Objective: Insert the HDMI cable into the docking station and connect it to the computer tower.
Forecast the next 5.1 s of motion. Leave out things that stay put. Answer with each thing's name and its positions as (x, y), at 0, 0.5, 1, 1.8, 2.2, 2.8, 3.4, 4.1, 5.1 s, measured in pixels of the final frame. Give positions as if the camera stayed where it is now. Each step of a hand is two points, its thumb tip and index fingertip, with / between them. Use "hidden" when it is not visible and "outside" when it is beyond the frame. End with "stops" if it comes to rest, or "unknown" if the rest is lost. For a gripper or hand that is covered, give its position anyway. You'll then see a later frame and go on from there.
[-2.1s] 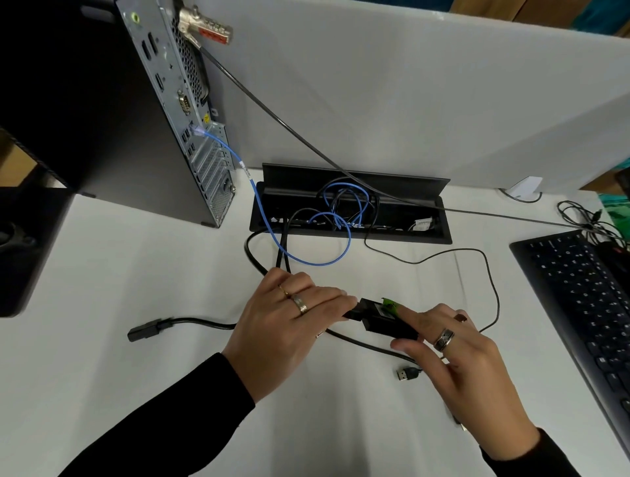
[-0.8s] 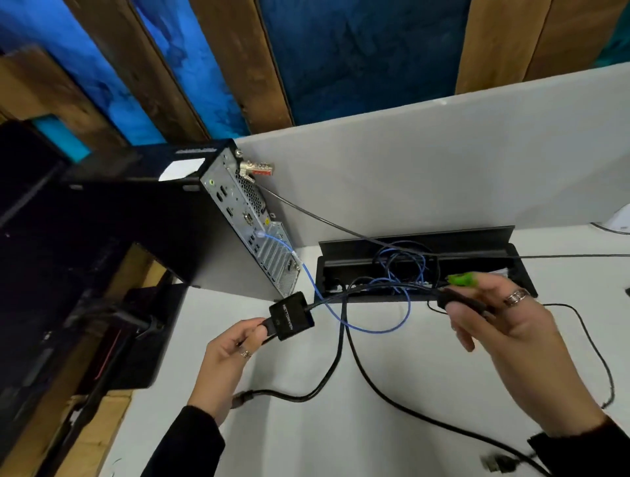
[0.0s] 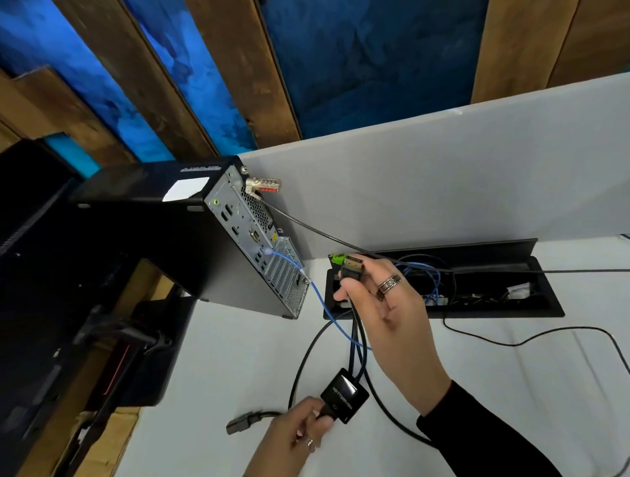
black video adapter with short lead: (345, 395) (343, 394) (320, 383) (322, 283) (299, 313) (266, 304) (247, 300) (249, 297) (269, 286)
thin black HDMI cable: (303, 362) (307, 340) (284, 368) (252, 328) (241, 342) (245, 328) (253, 319) (255, 317) (262, 312)
left hand: (331, 416)/(337, 415) (318, 387)/(321, 376) (213, 179)/(217, 171) (214, 164)/(228, 151) (215, 176)/(225, 156) (213, 176)/(223, 158) (213, 177)/(222, 158) stops
right hand: (347, 277)/(334, 258) (344, 267)/(328, 248) (313, 248)/(293, 250) (311, 200)/(304, 192) (269, 235)/(267, 225) (270, 229)/(257, 233) (278, 235)/(261, 230) (273, 236)/(256, 228) (255, 226)/(254, 227)

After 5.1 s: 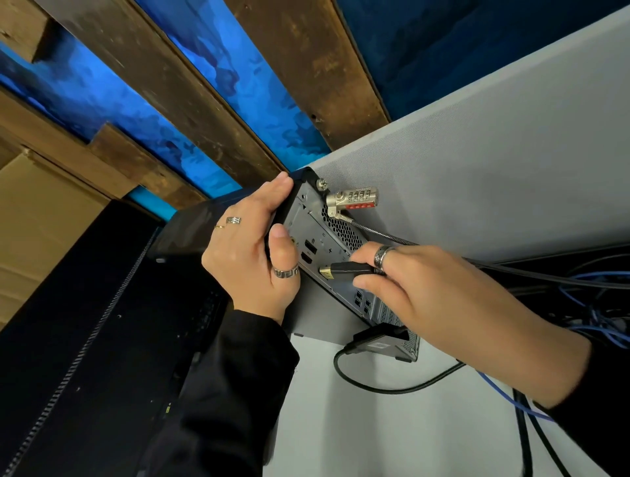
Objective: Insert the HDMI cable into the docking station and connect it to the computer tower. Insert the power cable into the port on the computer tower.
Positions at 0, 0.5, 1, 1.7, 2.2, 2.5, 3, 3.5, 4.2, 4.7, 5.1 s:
thin black HDMI cable: (382, 390) (379, 387) (383, 388) (372, 400) (382, 391) stops
black power cable: (525, 443) (525, 443) (525, 443) (525, 443) (525, 443) outside (486, 442) (501, 400) (573, 343) outside outside
blue ethernet cable: (507, 396) (507, 396) (507, 396) (507, 396) (507, 396) (507, 396) outside (573, 454) (529, 464) outside outside
left hand: (273, 208)/(286, 178) (273, 207)/(287, 176) (271, 206)/(287, 176) (282, 208)/(291, 182) (364, 416)/(354, 356) outside (490, 466)/(504, 447) (520, 429)/(531, 409) (438, 370)/(472, 394) (459, 403)/(471, 407) (580, 341)/(571, 333)
right hand: (351, 267)/(349, 266) (349, 280)/(371, 283) (330, 262)/(337, 275) (347, 277)/(337, 238) (617, 446)/(563, 412) (610, 452)/(584, 423) (603, 445)/(566, 436) (529, 392)/(526, 383) outside/(625, 347) outside outside

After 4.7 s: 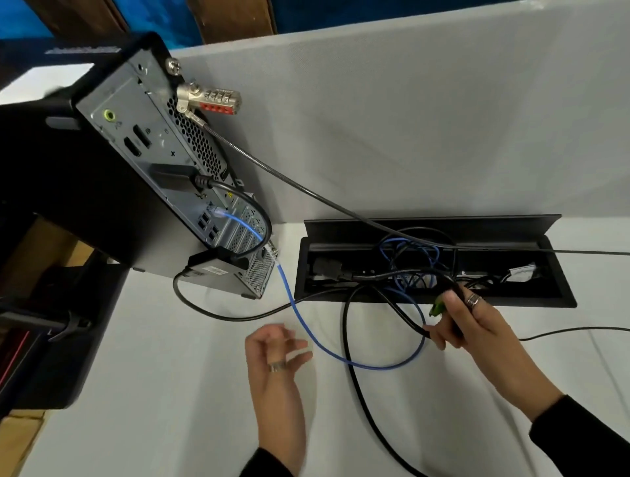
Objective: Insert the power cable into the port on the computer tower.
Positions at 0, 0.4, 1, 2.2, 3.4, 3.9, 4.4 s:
black power cable: (413, 272) (430, 294) (424, 311) (389, 300) (385, 302) (352, 277) (316, 250)
left hand: (281, 324)/(291, 328) (377, 277)/(375, 274) (394, 270)/(390, 254) (368, 286)/(358, 272) (352, 283)/(341, 283) (344, 259)/(328, 267) (224, 58)/(222, 63)
right hand: (442, 290)/(444, 318) (465, 337)/(438, 336) (452, 333)/(433, 345) (395, 314)/(390, 324) (394, 301)/(380, 302) (322, 310)/(342, 285) (341, 287)/(339, 263)

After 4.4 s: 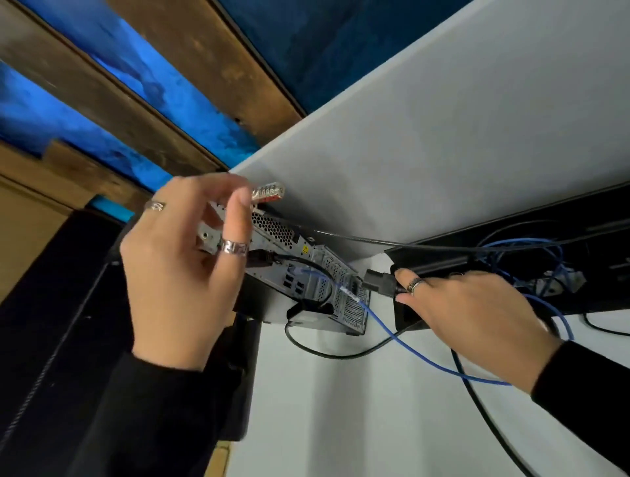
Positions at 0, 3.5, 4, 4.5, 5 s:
black power cable: (386, 284) (460, 272) (428, 255) (423, 259) (423, 259)
thick black HDMI cable: (492, 428) (492, 428) (492, 428) (492, 428) outside
left hand: (240, 186)/(244, 185) (218, 186)/(239, 162) (198, 200)/(211, 165) (349, 390)/(376, 354) outside
right hand: (430, 314)/(418, 290) (379, 295)/(382, 298) (386, 298)/(379, 296) outside outside

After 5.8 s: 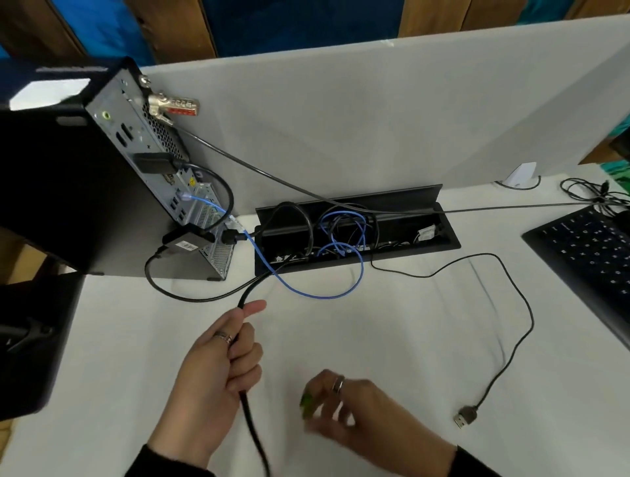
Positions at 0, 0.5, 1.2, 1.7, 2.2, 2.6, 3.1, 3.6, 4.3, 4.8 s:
thick black HDMI cable: (242, 388) (285, 340) (281, 317) (276, 294) (288, 291) (285, 338) (301, 391) (314, 382) (309, 386) (326, 380)
left hand: (240, 312)/(266, 307) (255, 373)/(280, 376) (145, 413)/(144, 400) (103, 346)/(95, 350) (112, 293)/(127, 295) (113, 310)/(50, 250) (181, 347)/(199, 289) (210, 343)/(233, 280) (237, 302)/(248, 304) (273, 300)/(271, 310)
right hand: (303, 417)/(303, 405) (313, 257)/(309, 238) (399, 282)/(391, 287) (426, 281)/(423, 299) (422, 296)/(423, 314) (424, 310)/(414, 317) (394, 322)/(387, 297) (347, 274)/(342, 259) (249, 211)/(234, 209) (272, 197)/(255, 205)

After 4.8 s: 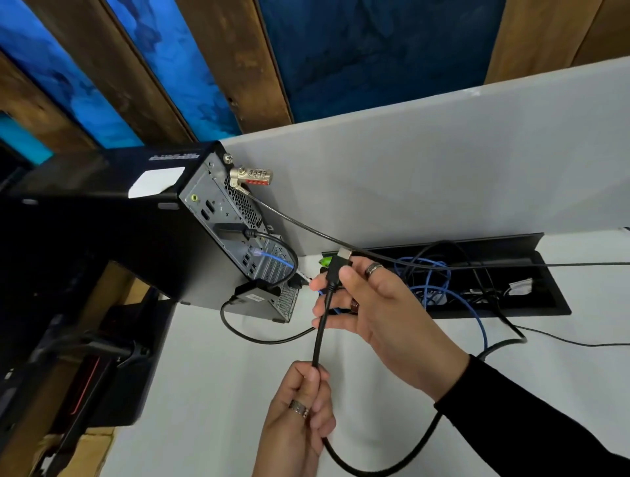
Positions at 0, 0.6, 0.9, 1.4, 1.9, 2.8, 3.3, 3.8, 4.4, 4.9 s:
thick black HDMI cable: (389, 470) (391, 422) (397, 393) (385, 379) (357, 363) (342, 343) (242, 223) (228, 218) (339, 342) (364, 359)
left hand: (331, 394)/(330, 389) (328, 311)/(340, 326) (336, 319)/(352, 329) (252, 240)/(262, 220) (204, 136)/(222, 138) (212, 134)/(224, 141) (209, 131)/(224, 139) (207, 131)/(225, 139) (200, 136)/(219, 137) (198, 170)/(205, 148)
right hand: (337, 269)/(319, 275) (318, 276)/(316, 268) (333, 208)/(327, 212) (303, 241)/(299, 245) (262, 226)/(261, 228) (227, 207)/(232, 214) (217, 217)/(226, 217) (217, 215)/(225, 224) (211, 216)/(221, 196) (468, 274)/(446, 266)

